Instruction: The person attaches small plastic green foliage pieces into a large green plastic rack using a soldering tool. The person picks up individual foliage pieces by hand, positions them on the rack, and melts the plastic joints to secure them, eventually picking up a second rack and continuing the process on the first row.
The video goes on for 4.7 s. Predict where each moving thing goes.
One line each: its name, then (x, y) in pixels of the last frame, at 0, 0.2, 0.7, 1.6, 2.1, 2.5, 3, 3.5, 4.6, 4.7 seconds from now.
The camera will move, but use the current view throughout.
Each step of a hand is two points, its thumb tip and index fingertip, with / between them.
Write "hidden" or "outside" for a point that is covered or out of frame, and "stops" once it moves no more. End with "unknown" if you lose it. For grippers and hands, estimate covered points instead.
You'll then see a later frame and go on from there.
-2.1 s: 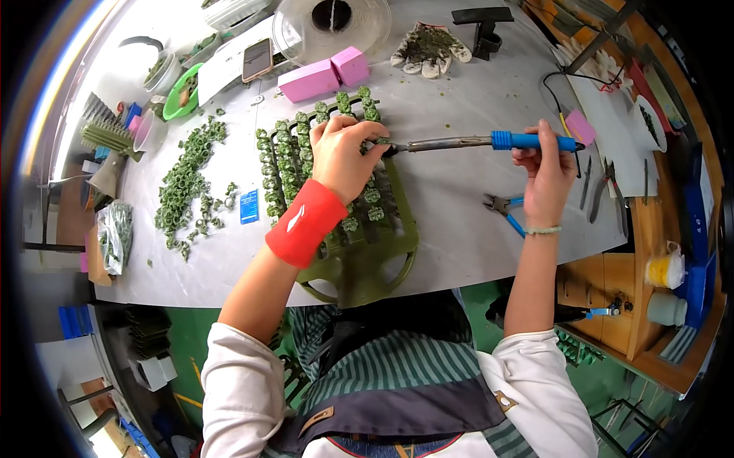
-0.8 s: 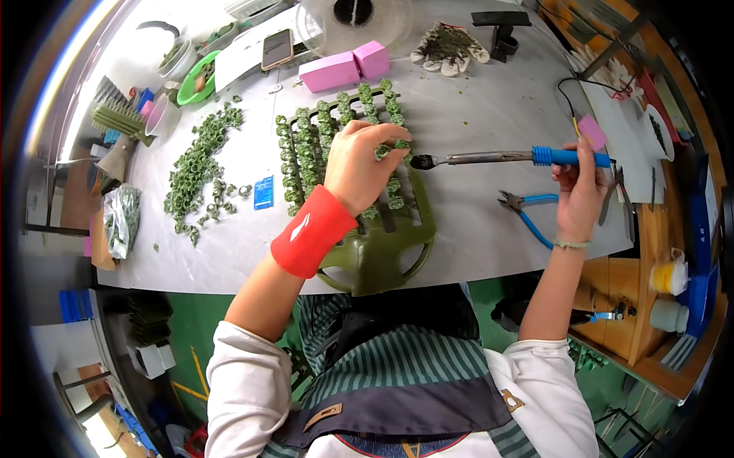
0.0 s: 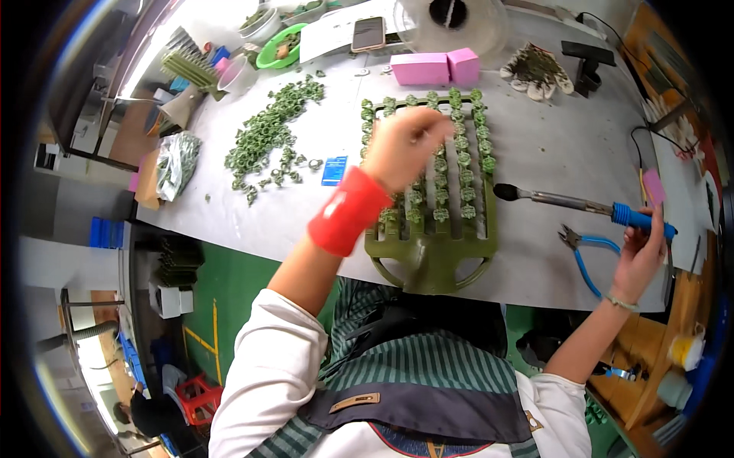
blue-handled soldering iron: (593, 207) (584, 206) (589, 207) (588, 209) (579, 200) (592, 215) (590, 217) (591, 220) (584, 217) (579, 214)
small green foliage piece: hidden hidden (326, 139) (464, 176) (488, 179) (483, 182) stops
small green foliage piece: hidden hidden hidden hidden hidden hidden hidden (303, 165) (490, 197) (491, 197)
left hand: (450, 136)/(448, 122) (302, 150)/(294, 153) (337, 142)/(329, 142) (463, 186)/(470, 169) (484, 185)/(488, 172) (462, 160)/(463, 147) (302, 155)/(303, 147) (309, 166)/(310, 157) (486, 199)/(490, 186) (486, 198)/(491, 188)
right hand: (659, 211)/(646, 212) (654, 206)/(641, 207) (657, 207)/(643, 207) (653, 206)/(640, 208) (637, 196)/(622, 199) (659, 213)/(647, 213) (661, 215)/(648, 217) (663, 218)/(650, 218) (641, 206)/(628, 208) (638, 204)/(624, 207)

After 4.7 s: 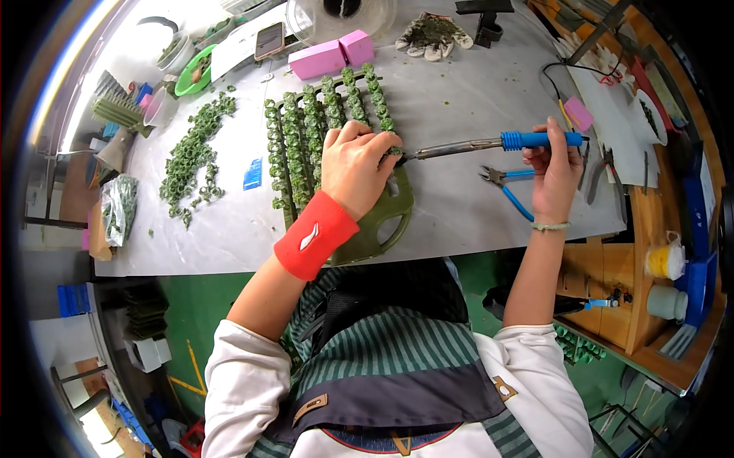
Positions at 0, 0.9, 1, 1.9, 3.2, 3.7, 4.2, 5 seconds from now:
blue-handled soldering iron: (489, 143) (520, 156) (510, 156) (509, 159) (499, 8) stops
green plastic rack covered in foliage: (335, 168) (335, 168) (335, 168) (335, 168) (336, 164) (382, 179) (564, 416) (490, 384)
small green foliage piece: hidden (219, 185) (211, 184) (396, 168) (404, 179) hidden hidden hidden
left hand: (395, 157)/(397, 146) (229, 182)/(220, 185) (223, 182)/(215, 178) (399, 177)/(400, 162) (322, 257)/(320, 229) (300, 250)/(309, 218) (492, 308)/(522, 307) (466, 245)/(473, 248)
right hand: (557, 124)/(544, 132) (597, 138)/(583, 145) (587, 134)/(571, 142) (577, 137)/(564, 143) (542, 24)/(533, 29) (534, 71)/(522, 79) outside (486, 365)/(481, 368)

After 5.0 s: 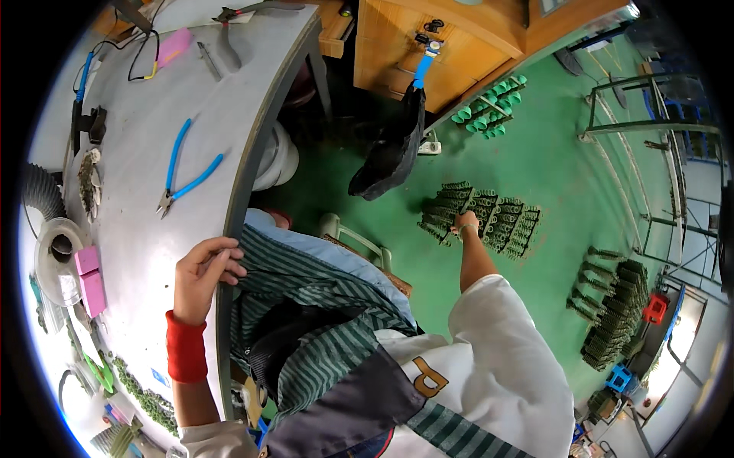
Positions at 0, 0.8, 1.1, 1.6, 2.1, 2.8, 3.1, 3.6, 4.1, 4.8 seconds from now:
green plastic rack covered in foliage: (482, 220) (499, 215) (499, 215) hidden hidden hidden hidden hidden hidden hidden
bare green slotted plastic rack: hidden hidden hidden hidden (320, 393) (320, 393) (322, 389) (334, 405) (334, 389) (108, 448)
left hand: (223, 253)/(233, 242) (225, 261)/(236, 253) (236, 262)/(248, 254) (213, 356)/(212, 341) (336, 402)/(333, 399) (308, 388)/(314, 377) (302, 390)/(306, 379) (367, 426)/(360, 416) (383, 408)/(374, 407) outside
right hand: (457, 215)/(458, 220) (389, 197)/(387, 199) (341, 220)/(339, 223) (212, 336)/(209, 343) (228, 394)/(220, 397) (216, 387)/(209, 391) (217, 388)/(211, 392) (216, 386)/(210, 388) (215, 389)/(208, 389) (89, 364)/(79, 359)

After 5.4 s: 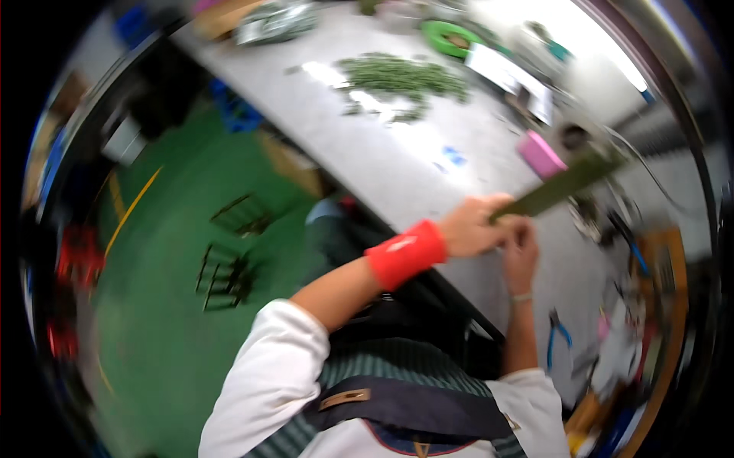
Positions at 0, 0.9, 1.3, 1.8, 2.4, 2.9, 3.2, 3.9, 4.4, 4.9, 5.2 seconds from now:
blue-handled soldering iron: (626, 234) (626, 234) (626, 234) (626, 234) (626, 234) (626, 234) (626, 248) (640, 248) (633, 241) (634, 239) (618, 232)
bare green slotted plastic rack: (553, 190) (541, 189) (539, 202) (509, 161) (513, 230) (516, 245) stops
left hand: (518, 224)/(518, 217) (508, 444)/(476, 429) (482, 424)/(465, 402) (448, 176)/(444, 146) (477, 203)/(486, 209) (481, 246)/(480, 228) (478, 201)/(480, 202) (535, 130)/(534, 127) (544, 126)/(544, 126) (485, 167)/(488, 163) (479, 174)/(483, 168)
right hand: (509, 227)/(511, 221) (494, 257)/(501, 253) (551, 221)/(571, 211) (540, 209)/(540, 223) (583, 240)/(573, 235) (646, 276)/(638, 279) (643, 270)/(638, 271) (651, 304)/(649, 295) (645, 290)/(642, 286) (647, 290)/(643, 282) (639, 294)/(634, 286)

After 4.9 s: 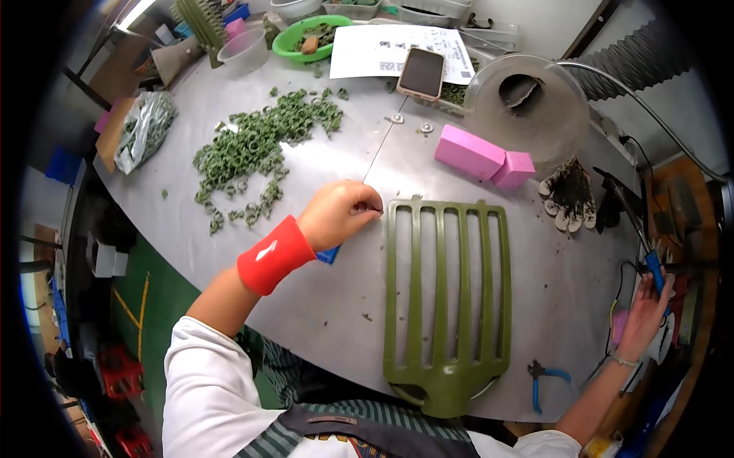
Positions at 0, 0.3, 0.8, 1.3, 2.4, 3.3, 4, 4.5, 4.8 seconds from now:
blue-handled soldering iron: (642, 240) (600, 276) (377, 279) (367, 269) (503, 327) (528, 312) (506, 287) (493, 270) (489, 263)
small green foliage piece: hidden hidden hidden hidden hidden (294, 172) (374, 194) (384, 198) (392, 203)
left hand: (375, 216)/(378, 207) (370, 229)/(372, 219) (372, 219)/(372, 211) (387, 216)/(387, 210) (277, 206)/(268, 187) (284, 165)/(299, 160) (377, 199)/(385, 190) (384, 202)/(390, 192) (391, 205)/(399, 197)
right hand: (669, 286)/(663, 268) (653, 316)/(647, 299) (536, 301)/(527, 282) (511, 300)/(505, 283) (583, 322)/(579, 311) (591, 322)/(580, 310) (573, 289)/(552, 282) (554, 271)/(531, 269) (549, 261)/(526, 261)

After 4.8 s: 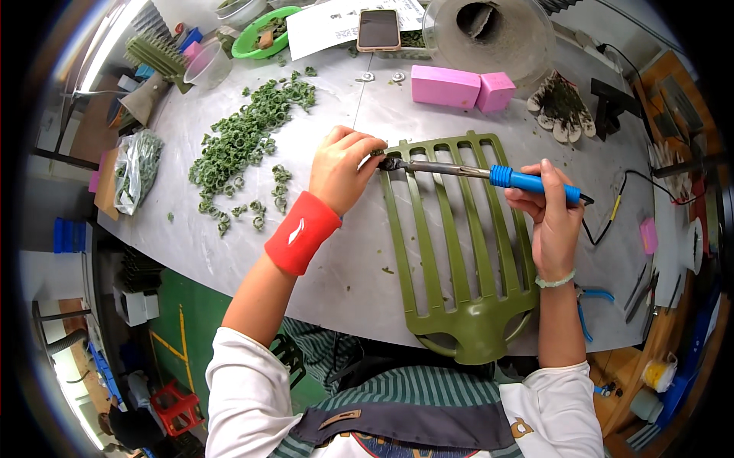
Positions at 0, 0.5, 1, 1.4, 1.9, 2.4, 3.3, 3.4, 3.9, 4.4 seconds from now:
blue-handled soldering iron: (482, 174) (500, 188) (524, 206) (510, 200) (491, 186) (496, 191) (504, 204) (506, 204) (496, 195) (508, 210)
small green foliage piece: hidden hidden hidden (292, 169) (374, 162) stops
small green foliage piece: hidden hidden hidden hidden hidden hidden (337, 182) (341, 185) (379, 175) (385, 178)
left hand: (378, 156)/(383, 146) (357, 145)/(354, 131) (272, 167)/(271, 158) (293, 177)/(294, 162) (374, 168)/(376, 154) (380, 173)/(382, 161) (336, 189)/(340, 174) (341, 193)/(346, 180) (381, 182)/(385, 166) (379, 181)/(381, 167)
right hand: (549, 165)/(527, 172) (577, 179)/(555, 182) (572, 195)/(548, 201) (571, 192)/(546, 189) (562, 175)/(540, 182) (572, 175)/(550, 182) (588, 190)/(565, 196) (589, 191)/(565, 197) (570, 182)/(547, 187) (588, 192)/(566, 198)

